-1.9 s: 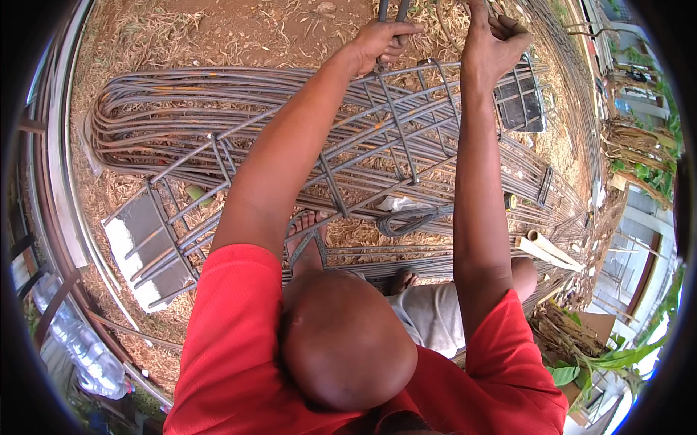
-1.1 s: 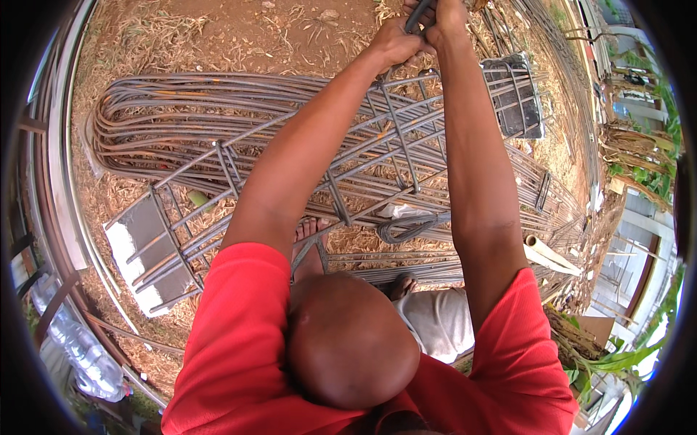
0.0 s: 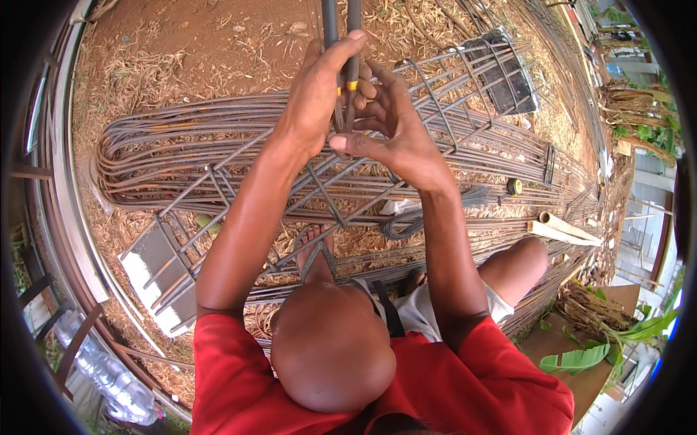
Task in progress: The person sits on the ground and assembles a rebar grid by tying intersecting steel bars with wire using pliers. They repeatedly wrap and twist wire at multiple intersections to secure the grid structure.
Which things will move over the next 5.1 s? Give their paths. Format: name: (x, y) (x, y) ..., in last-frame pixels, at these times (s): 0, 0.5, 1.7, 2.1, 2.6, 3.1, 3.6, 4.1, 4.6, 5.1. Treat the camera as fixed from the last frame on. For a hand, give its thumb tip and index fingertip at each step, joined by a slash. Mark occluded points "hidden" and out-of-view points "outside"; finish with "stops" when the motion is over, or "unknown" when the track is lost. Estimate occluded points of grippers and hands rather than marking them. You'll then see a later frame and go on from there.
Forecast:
long-handled pliers with yellow bands: (344, 78) (324, 132) (364, 165) stops
piece of thin tie wire: hidden hidden hidden hidden hidden hidden hidden (489, 115) (495, 127) (432, 74)
left hand: (358, 44)/(361, 60) (323, 112)/(334, 115) (356, 35)/(341, 38) (461, 10)/(440, 10) (464, 50)/(453, 33) (455, 41)/(450, 32) (460, 26)/(450, 23) (485, 128)/(474, 122) (492, 130)/(479, 129) (399, 44)/(387, 42)
right hand: (335, 137)/(370, 67) (312, 158)/(330, 117) (508, 131)/(508, 127) (498, 130)/(497, 121) (500, 130)/(499, 110) (478, 132)/(472, 114) (482, 123)/(473, 113) (509, 116)/(493, 106) (508, 139)/(499, 134) (476, 110)/(468, 104)

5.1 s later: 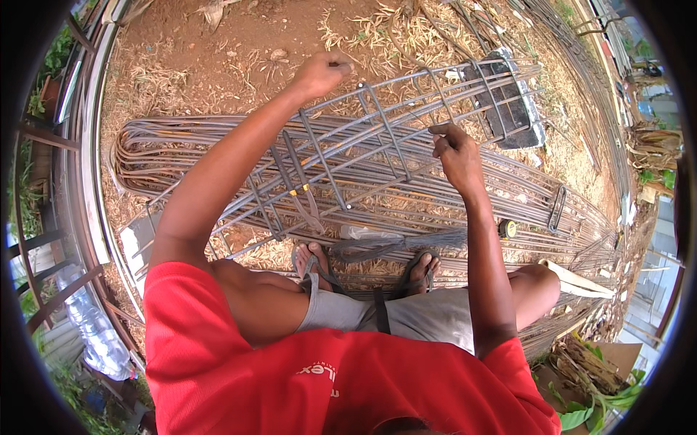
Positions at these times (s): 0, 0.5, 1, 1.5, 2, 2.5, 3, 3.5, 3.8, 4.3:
piece of thin tie wire: (392, 100) (386, 102) (371, 91) (374, 83) (377, 86) (374, 80) (375, 82) (374, 84) (377, 86) (384, 92)
left hand: (357, 71)/(352, 68) (354, 85)/(352, 90) (350, 81)/(351, 81) (365, 74)/(365, 66) (372, 80)/(370, 76) (374, 66)/(368, 64) (371, 65)/(367, 62) (373, 77)/(370, 72) (373, 88)/(377, 75) (375, 98)/(382, 85)
right hand: (440, 140)/(434, 133) (430, 115)/(419, 111) (395, 105)/(386, 100) (385, 97)/(380, 95) (383, 95)/(381, 92) (385, 97)/(380, 92) (380, 93)/(383, 92) (380, 93)/(382, 94) (381, 92)/(380, 93) (394, 96)/(392, 91)

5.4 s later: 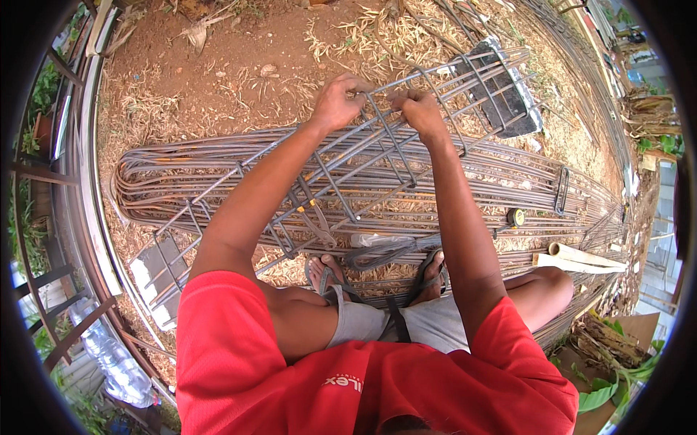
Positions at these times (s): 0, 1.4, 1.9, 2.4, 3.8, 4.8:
piece of thin tie wire: (377, 96) (376, 91) (370, 91) (361, 91) (365, 96) (366, 97)
left hand: (362, 98)/(372, 88) (367, 86)/(365, 83) (361, 89)/(362, 83) (352, 85)/(356, 81) (368, 86)/(365, 80) (365, 85)/(363, 82)
right hand: (397, 102)/(391, 99) (394, 107)/(391, 102) (393, 104)/(379, 97) (377, 107)/(368, 97) (368, 110)/(375, 112) (371, 110)/(376, 111)

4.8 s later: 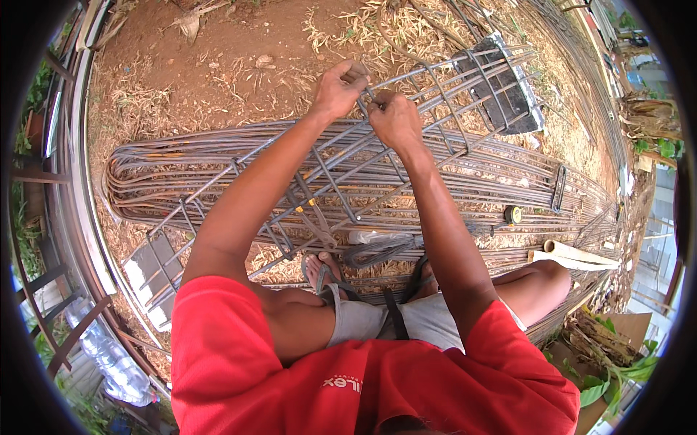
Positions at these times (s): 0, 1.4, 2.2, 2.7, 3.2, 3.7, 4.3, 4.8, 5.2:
piece of thin tie wire: (367, 91) (366, 81) (382, 76) (369, 89) (366, 90) (364, 89) stops
right hand: (373, 105)/(377, 106) (370, 74)/(372, 71) (406, 74)/(405, 71) (381, 103)/(377, 98) (369, 104)/(379, 92) (365, 103)/(376, 86) (362, 102)/(374, 91) stops

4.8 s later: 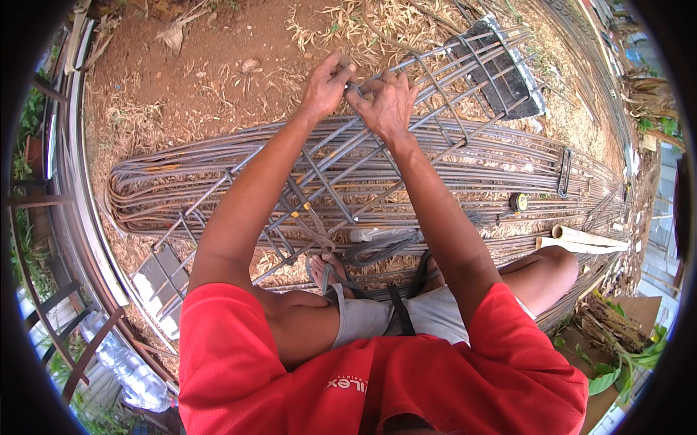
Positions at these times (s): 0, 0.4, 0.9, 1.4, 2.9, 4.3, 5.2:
left hand: (353, 67)/(350, 69) (352, 68)/(350, 69) (353, 68)/(351, 69) (354, 72)/(349, 71) (342, 65)/(348, 72) (358, 92)/(346, 78) (359, 92)/(353, 77)
right hand: (353, 96)/(363, 87) (352, 96)/(363, 88) (366, 96)/(366, 90) (361, 66)/(352, 60) (365, 74)/(363, 71) (352, 73)/(345, 66) (325, 153)/(334, 152)

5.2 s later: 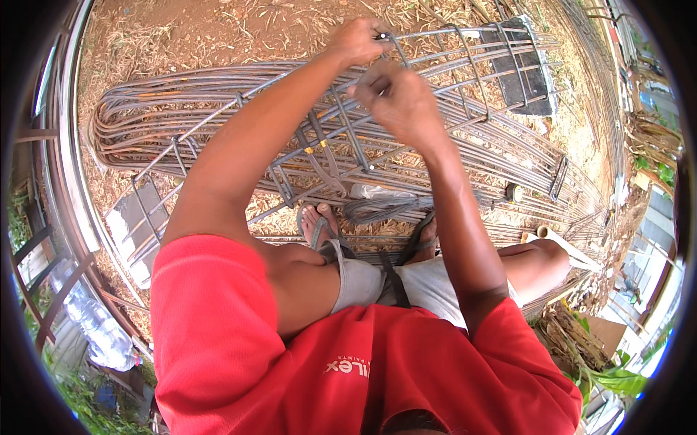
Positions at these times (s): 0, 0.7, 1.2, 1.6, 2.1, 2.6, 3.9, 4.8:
long-handled pliers with yellow bands: (316, 147) (450, 147) outside outside outside (442, 29) outside (429, 7)
left hand: (391, 47)/(386, 33) (388, 46)/(385, 34) (389, 46)/(382, 35) (389, 49)/(380, 39) (388, 49)/(380, 40) (392, 48)/(386, 26) (392, 58)/(397, 16) (439, 29)/(414, 19)
right hand: (357, 91)/(365, 93) (433, 153)/(422, 150) outside outside outside (456, 10)/(453, 13) outside outside

